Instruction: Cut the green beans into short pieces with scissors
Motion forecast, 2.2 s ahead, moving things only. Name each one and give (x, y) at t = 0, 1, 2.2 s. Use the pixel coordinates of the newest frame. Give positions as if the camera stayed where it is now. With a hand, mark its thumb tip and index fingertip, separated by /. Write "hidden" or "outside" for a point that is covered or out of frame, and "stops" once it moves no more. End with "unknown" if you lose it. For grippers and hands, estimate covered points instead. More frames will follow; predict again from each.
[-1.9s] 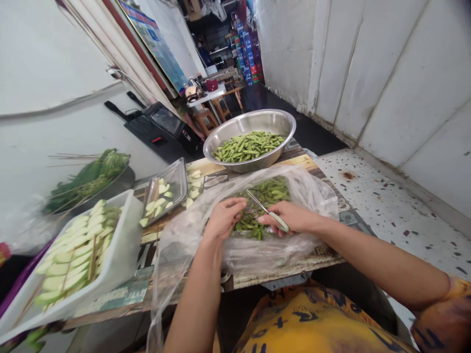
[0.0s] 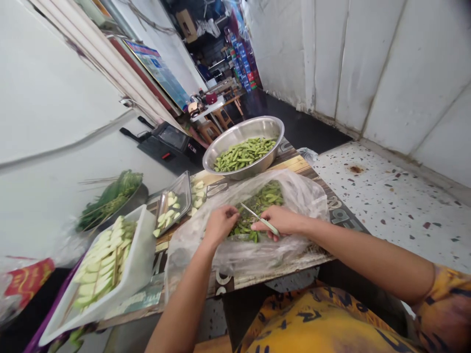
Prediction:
left hand: (239, 216)/(238, 215) (240, 210)/(240, 208) (238, 210)/(230, 203)

